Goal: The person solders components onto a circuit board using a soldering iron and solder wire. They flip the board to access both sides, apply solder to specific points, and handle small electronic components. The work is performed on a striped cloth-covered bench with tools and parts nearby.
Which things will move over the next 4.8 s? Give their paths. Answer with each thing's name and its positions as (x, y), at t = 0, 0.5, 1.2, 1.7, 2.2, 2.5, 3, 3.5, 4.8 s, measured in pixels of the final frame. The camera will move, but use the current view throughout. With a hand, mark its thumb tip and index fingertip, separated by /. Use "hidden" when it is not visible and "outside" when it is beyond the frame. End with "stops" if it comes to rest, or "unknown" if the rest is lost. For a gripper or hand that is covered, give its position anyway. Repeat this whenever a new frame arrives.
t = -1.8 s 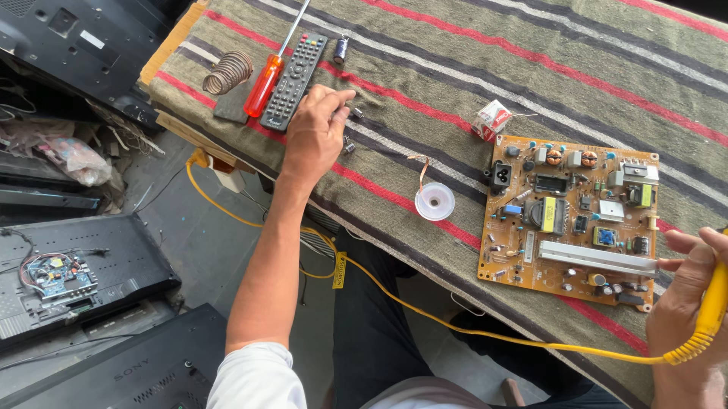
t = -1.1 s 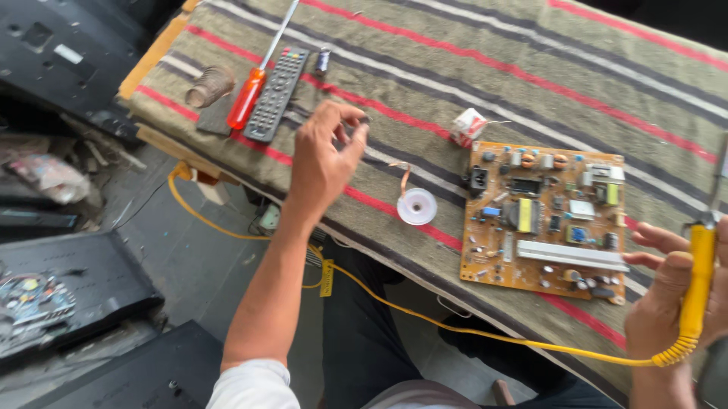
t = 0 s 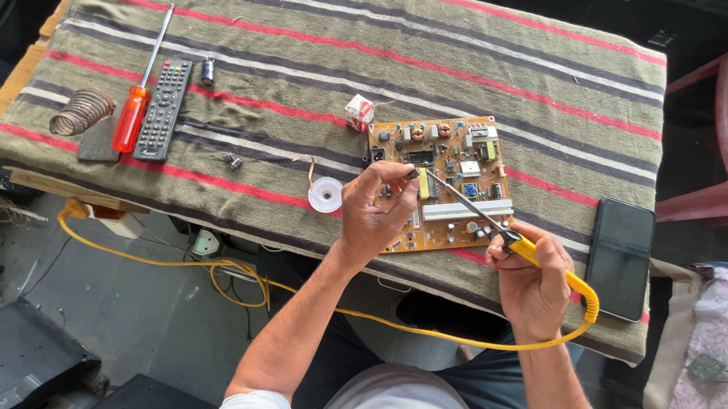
yellow soldering iron: (514, 242) (511, 241) (512, 240) (513, 239) (512, 238) (511, 238) (512, 238) (512, 237) (513, 225)
small black capacitor: (412, 174) (413, 174) (413, 173) (412, 173) (409, 172) (410, 173) (411, 175) (412, 174) (430, 225)
left hand: (414, 185)/(410, 171) (416, 184)/(411, 173) (413, 185)/(410, 175) (413, 185)/(409, 174) (412, 182)/(406, 171) (414, 183)/(406, 173) (417, 185)/(409, 173) (416, 185)/(411, 175) (427, 235)/(429, 221)
right hand: (550, 243)/(514, 229) (547, 242)/(510, 229) (549, 241)/(511, 229) (549, 240)/(511, 228) (549, 239)/(511, 229) (547, 239)/(509, 228) (548, 240)/(511, 229) (549, 239)/(512, 228) (523, 247)/(519, 219)

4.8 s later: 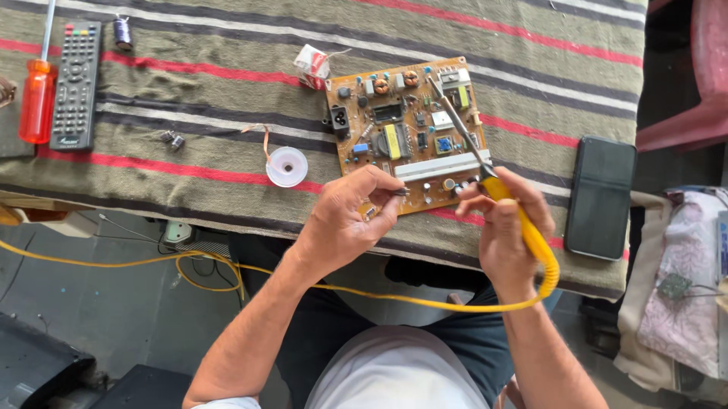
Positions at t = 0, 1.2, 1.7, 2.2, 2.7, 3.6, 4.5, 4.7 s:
yellow soldering iron: (491, 182) (467, 188) (469, 175) (506, 174) (519, 171) (529, 173) stops
small black capacitor: (400, 192) (438, 203) (449, 178) (418, 190) (425, 191) (437, 194) hidden hidden
left hand: (398, 204)/(398, 188) (435, 212)/(444, 193) (436, 194)/(449, 174) (413, 198)/(416, 183) (422, 204)/(431, 190) (431, 200)/(439, 189) (427, 204)/(446, 190) (428, 203)/(448, 192)
right hand: (504, 205)/(498, 174) (443, 205)/(451, 197) (445, 192)/(449, 186) (474, 185)/(486, 182) (487, 183)/(501, 179) (493, 190)/(507, 181) stops

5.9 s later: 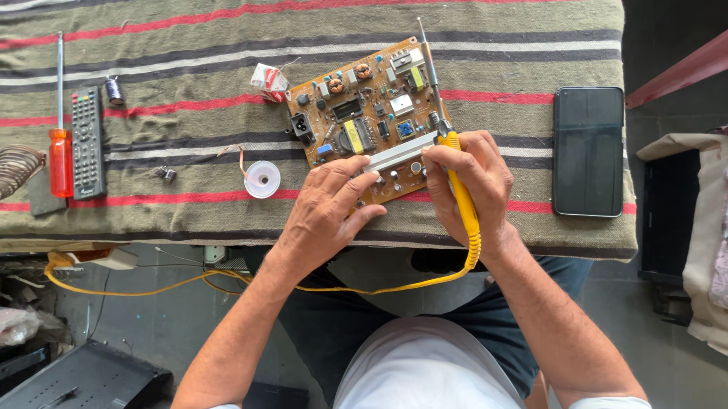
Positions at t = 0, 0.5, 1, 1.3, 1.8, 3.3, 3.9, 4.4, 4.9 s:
yellow soldering iron: (448, 141) (454, 134) (449, 129) (451, 121) (481, 121) (399, 75) (206, 47) (388, 3) outside
circuit board: (370, 125) (370, 125) (370, 125) (370, 125) (369, 123) (194, 126) (133, 109) outside outside
red and white solder wire pack: (270, 82) (270, 82) (270, 82) (270, 82) (270, 82) hidden (260, 81) (397, 30) (394, 36)
left hand: (380, 213)/(374, 174) (382, 212)/(381, 181) (380, 223)/(373, 176) (366, 228)/(361, 181) (341, 223)/(327, 182) (81, 211)/(112, 175) (20, 205)/(44, 164) outside outside
right hand: (422, 161)/(427, 151) (429, 146)/(432, 138) (427, 151)/(426, 129) (432, 139)/(431, 123) (462, 135)/(465, 114) (422, 46)/(402, 58) (198, 102)/(182, 57) (339, 34)/outside outside

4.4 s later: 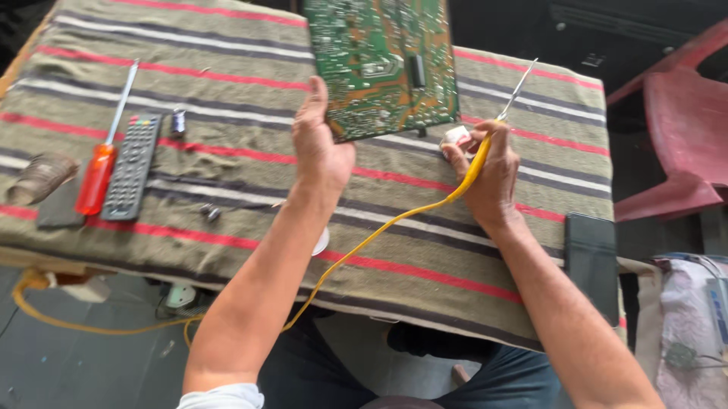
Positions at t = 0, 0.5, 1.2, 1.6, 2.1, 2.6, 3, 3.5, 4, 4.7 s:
yellow soldering iron: (493, 133) (575, 113) (590, 159) (587, 180) (544, 209) (523, 209) (527, 207) (525, 208) (483, 128) (429, 114)
circuit board: (382, 59) (388, 62) (379, 79) (383, 83) (384, 94) (380, 96) (383, 97) (384, 96) (396, 93) (400, 96)
left hand: (307, 62)/(329, 58) (330, 49)/(348, 48) (322, 48)/(337, 57) (329, 55)/(347, 61) (320, 75)/(337, 81) (310, 80)/(328, 85) (313, 81)/(332, 83) (312, 79)/(331, 83) (318, 78)/(333, 80) (317, 81)/(333, 87)
right hand: (441, 142)/(476, 124) (584, 121)/(582, 93) (666, 146)/(612, 160) (659, 174)/(599, 182) (576, 211)/(552, 206) (549, 209)/(532, 207) (555, 208)/(536, 206) (552, 211)/(534, 208) (511, 127)/(494, 128) (448, 108)/(436, 105)

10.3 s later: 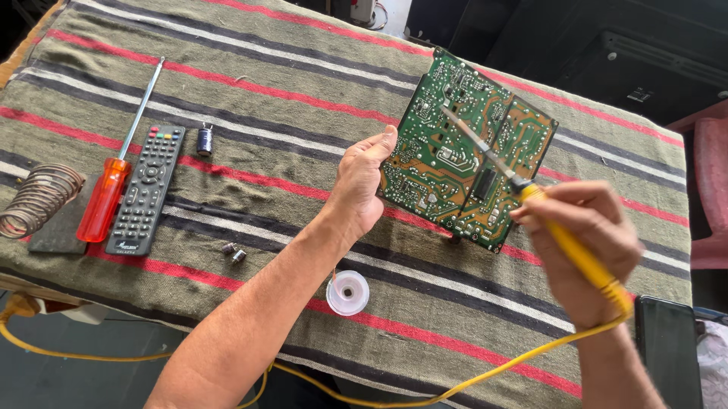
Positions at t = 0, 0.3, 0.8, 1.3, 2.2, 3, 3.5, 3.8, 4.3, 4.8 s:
yellow soldering iron: (531, 197) (488, 218) (477, 225) (470, 228) (468, 229) (464, 229) (727, 265) (697, 248) (684, 243) (683, 244)
right hand: (525, 221)/(529, 210) (481, 242)/(476, 235) (472, 249)/(460, 243) (468, 248)/(453, 242) (461, 257)/(452, 245) (452, 256)/(445, 240) outside outside outside/(718, 256) outside/(720, 255)

